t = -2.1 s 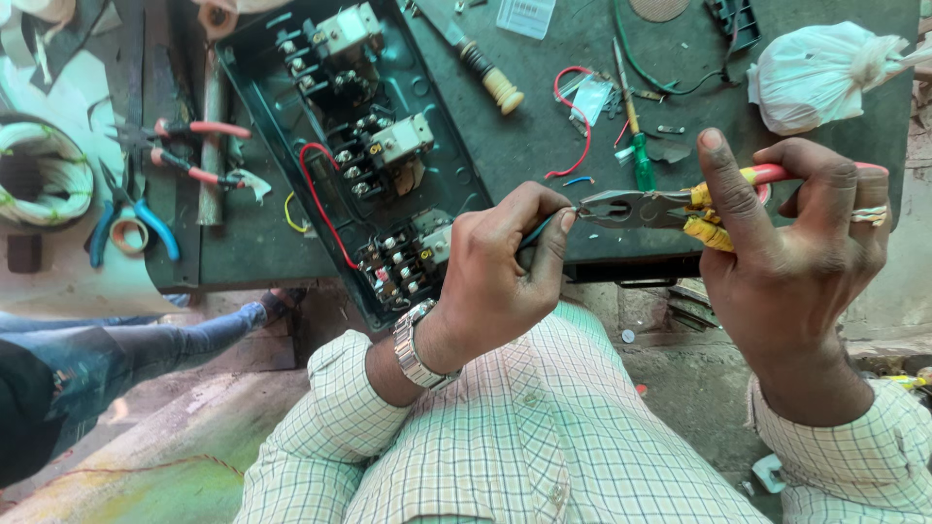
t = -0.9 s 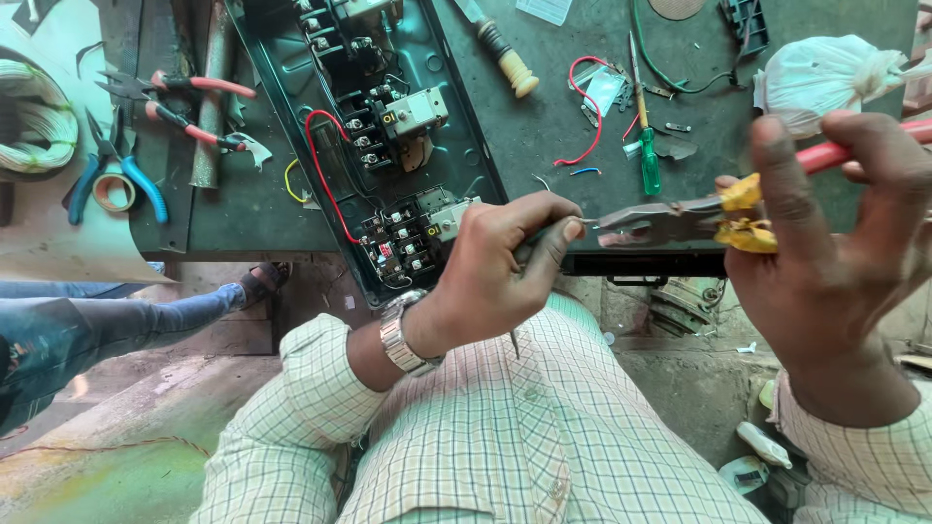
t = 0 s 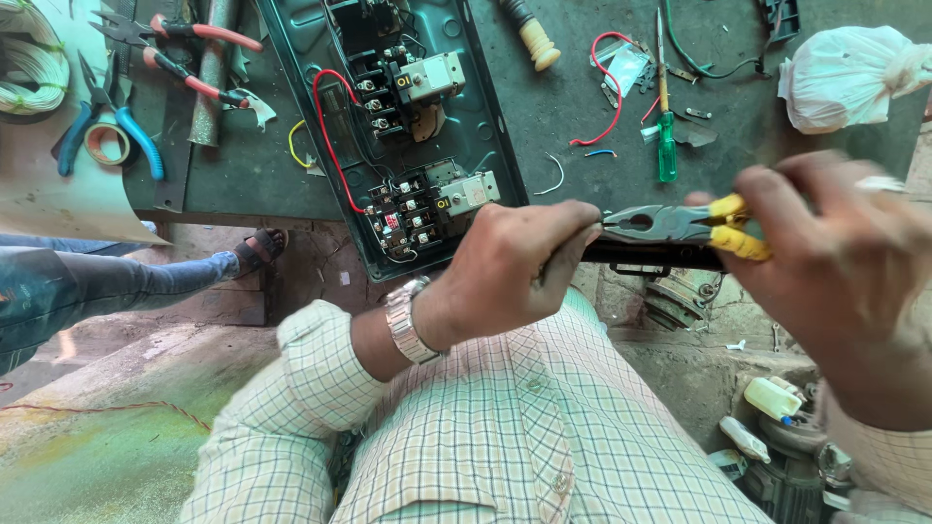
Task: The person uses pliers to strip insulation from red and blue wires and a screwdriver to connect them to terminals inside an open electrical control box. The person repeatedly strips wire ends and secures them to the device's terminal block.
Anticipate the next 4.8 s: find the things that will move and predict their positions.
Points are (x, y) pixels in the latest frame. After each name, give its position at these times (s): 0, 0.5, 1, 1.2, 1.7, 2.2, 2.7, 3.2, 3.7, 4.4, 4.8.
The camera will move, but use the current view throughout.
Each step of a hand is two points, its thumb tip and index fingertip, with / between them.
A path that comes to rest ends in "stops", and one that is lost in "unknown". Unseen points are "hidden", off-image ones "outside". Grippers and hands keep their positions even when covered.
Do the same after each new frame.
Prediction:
red-handled pliers with yellow tape: (719, 226) (738, 216) (624, 265) (650, 246) (644, 239) (678, 193) (711, 187) (709, 206) (693, 292) (713, 235) (729, 220)
blue wire piece: (528, 235) (522, 205) (515, 234) (522, 238) (502, 321) (485, 332) (480, 315) (494, 326) (488, 332) (479, 342) (467, 345)
left hand: (594, 235)/(596, 220) (564, 183)/(558, 177) (479, 118)/(491, 122) (499, 169)/(517, 172) (565, 216)/(578, 233) (544, 223)/(549, 220) (546, 193)/(551, 191) (573, 215)/(572, 225) (569, 285)/(570, 270) (570, 240)/(571, 253) (584, 242)/(586, 235)
right hand: (713, 217)/(753, 195) (745, 235)/(741, 181) (567, 291)/(585, 255) (584, 244)/(599, 239) (577, 234)/(599, 231) (675, 192)/(655, 176) (734, 184)/(740, 138) (749, 212)/(731, 162) (684, 312)/(674, 296) (740, 230)/(725, 159) (726, 221)/(729, 185)

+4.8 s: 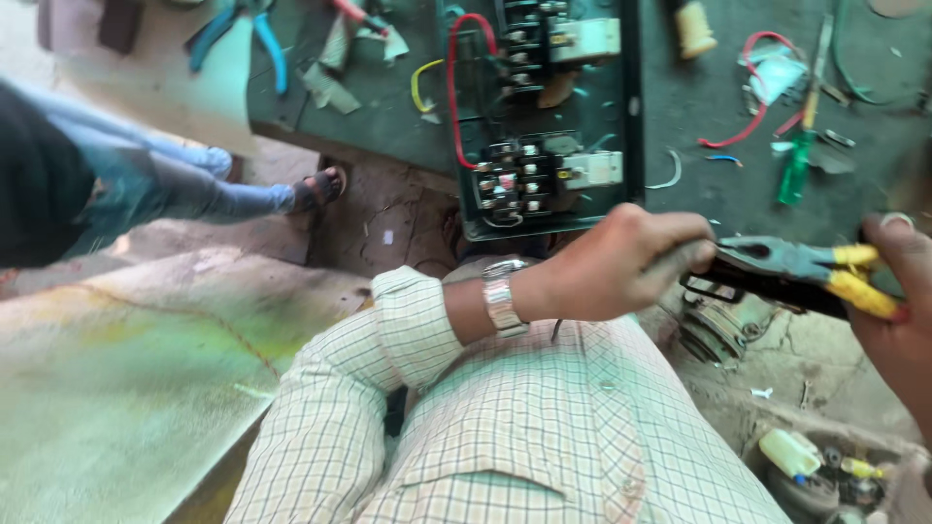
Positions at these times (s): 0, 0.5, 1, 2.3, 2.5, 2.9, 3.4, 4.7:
red-handled pliers with yellow tape: (848, 272) (838, 255) (800, 186) (810, 175) (810, 175) (765, 189) (854, 263) (804, 357)
blue wire piece: (558, 326) (499, 277) (449, 235) (656, 69) stops
red wire piece: (762, 90) (762, 90) (762, 90) (931, 123) (742, 154) (797, 151) (774, 199) (603, 185)
left hand: (709, 252)/(709, 247) (647, 219)/(665, 206) (443, 137)/(457, 154) (788, 79)/(795, 76) (781, 55)/(783, 87) (789, 108)/(770, 134) (755, 210)/(748, 210) (689, 303)/(708, 291)
right hand: (835, 275)/(852, 238) (824, 284)/(823, 264) (777, 209)/(819, 172) (846, 228)/(849, 217) (725, 245)/(746, 224) (711, 236)/(772, 193) (807, 294)/(775, 260) (809, 385)/(800, 353)

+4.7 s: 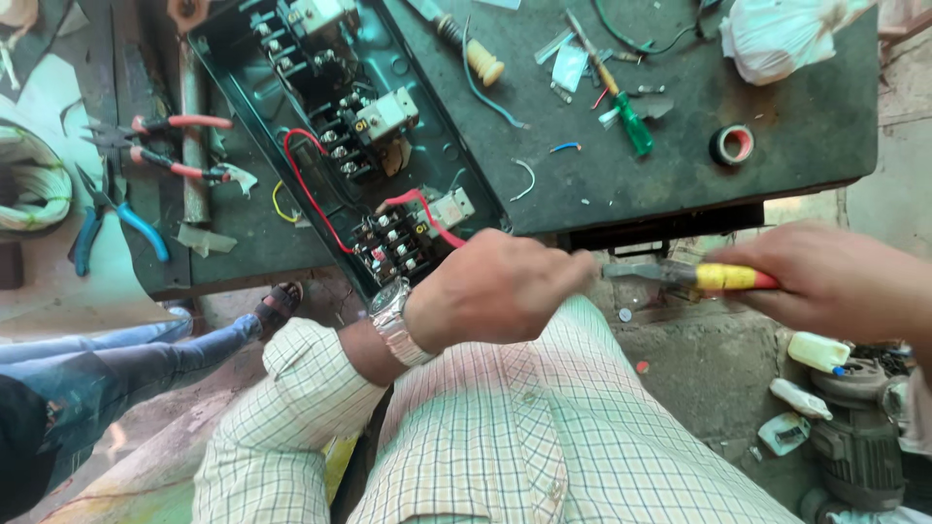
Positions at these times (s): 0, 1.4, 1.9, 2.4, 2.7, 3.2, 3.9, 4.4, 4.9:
red-handled pliers with yellow tape: (708, 277) (752, 232) (733, 247) (747, 229) (737, 238) (809, 263) (613, 256) (625, 243) (669, 225)
red wire piece: (440, 229) (603, 258) (603, 259) (604, 260) (528, 253) (394, 241) (457, 241) (465, 267) (540, 331)
left hand: (573, 287)/(582, 269) (593, 263)/(596, 281) (598, 276)/(597, 287) (594, 270)/(600, 281) (594, 274)/(598, 293) (550, 269)/(559, 255) (581, 237)/(579, 222) (586, 239)/(590, 232) (574, 248)/(587, 276)
right hand: (730, 297)/(713, 269) (770, 241)/(762, 158) (769, 272)/(766, 213) (764, 252)/(747, 160) (768, 265)/(741, 176) (775, 293)/(768, 294) (596, 275)/(586, 237) (609, 256)/(624, 233) (672, 264)/(663, 228)

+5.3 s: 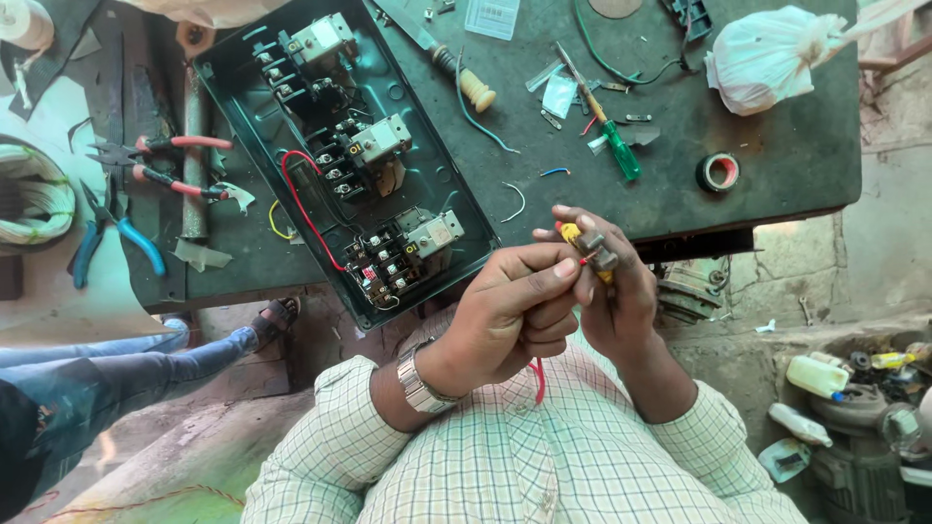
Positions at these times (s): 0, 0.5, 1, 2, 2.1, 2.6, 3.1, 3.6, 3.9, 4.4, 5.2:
red-handled pliers with yellow tape: (590, 250) (623, 253) (762, 226) (717, 174) (709, 182) (714, 178) (733, 283) (774, 162) (762, 171) (742, 218) (635, 199)
red wire piece: (539, 370) (537, 371) (508, 354) (560, 238) (563, 235) (527, 236) (494, 236) (590, 303) (585, 306) (504, 195) (526, 291)
left hand: (564, 258)/(578, 296) (577, 264)/(588, 300) (546, 271)/(567, 278) (549, 235)/(562, 246) (555, 237)/(564, 246) (600, 228)/(600, 228) (605, 271)/(617, 258) (628, 230)/(639, 247) (628, 228)/(639, 246) (611, 262)/(593, 256) (376, 192)/(434, 236)
right hand: (588, 268)/(589, 225) (621, 260)/(629, 238) (757, 239)/(745, 214) (736, 165)/(698, 110) (724, 177)/(690, 120) (738, 175)/(712, 124) (752, 306)/(743, 311) (769, 155)/(777, 92) (764, 176)/(760, 105) (737, 250)/(707, 250) (600, 253)/(602, 225)

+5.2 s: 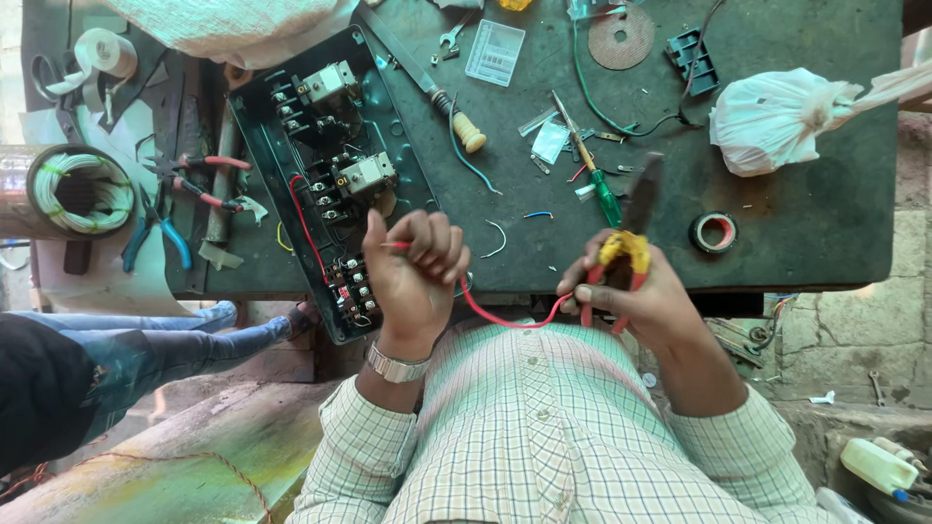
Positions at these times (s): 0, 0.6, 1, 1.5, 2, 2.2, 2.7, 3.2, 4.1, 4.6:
red-handled pliers with yellow tape: (626, 245) (632, 369) (651, 401) (695, 401) (718, 410) (780, 366) (777, 375) (767, 384) (757, 362) (729, 350)
red wire piece: (498, 320) (481, 345) (464, 367) (521, 386) (541, 362) (565, 372) (632, 403) (561, 389) (539, 375) (528, 367)
left hand: (367, 212)/(416, 257) (526, 367)/(533, 360) (504, 406)/(509, 400) (571, 421)/(570, 415) (594, 427)/(601, 418) (615, 409)/(613, 404) (622, 410)/(624, 401) (634, 423)/(643, 403) (633, 414)/(636, 403) (601, 408)/(610, 390)
right hand: (583, 294)/(591, 266) (591, 369)/(582, 339) (673, 410)/(635, 355) (724, 410)/(687, 359) (716, 437)/(697, 402) (814, 378)/(765, 319) (805, 370)/(770, 328) (784, 369)/(759, 334) (783, 352)/(733, 309) (729, 385)/(752, 375)

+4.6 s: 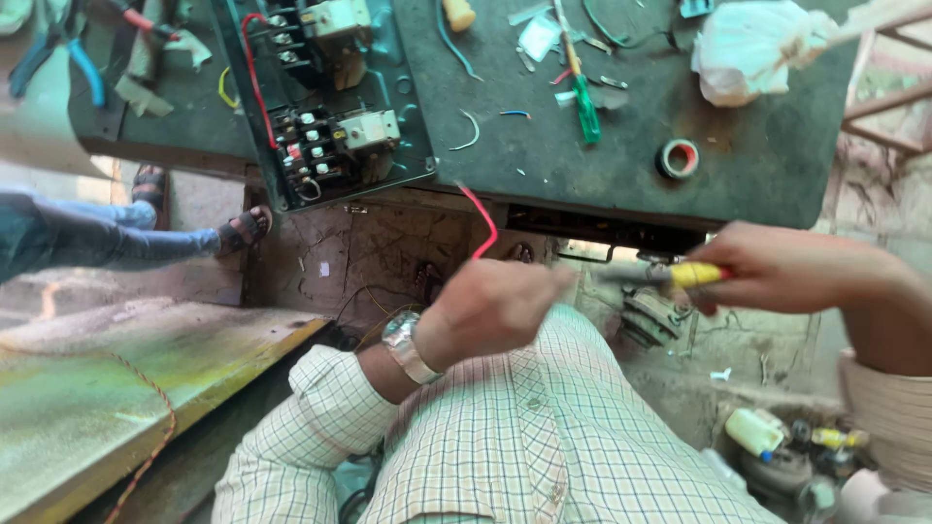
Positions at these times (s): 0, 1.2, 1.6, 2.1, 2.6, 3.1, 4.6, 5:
red-handled pliers with yellow tape: (681, 274) (585, 117) (585, 117) (585, 117) (585, 117) (585, 117) hidden hidden
red wire piece: (491, 236) (290, 242) (251, 179) (240, 160) (178, 137) (221, 164) (222, 162) (226, 154)
green-handled screwdriver: (577, 73) hidden (103, 83) (164, 96) (218, 80) (186, 56) (199, 6) (206, 11)
left hand: (553, 289)/(567, 270) (304, 219)/(296, 227) (266, 179)/(260, 171) (244, 154)/(252, 153) (102, 171)/(152, 183) (84, 138)/(162, 133) (274, 71)/(273, 75) (276, 58)/(278, 67)
right hand: (675, 302)/(696, 302) (530, 38)/(549, 12) (236, 125)/(258, 83) (278, 124)/(307, 94) (280, 122)/(287, 95) (259, 105)/(265, 67) outside outside

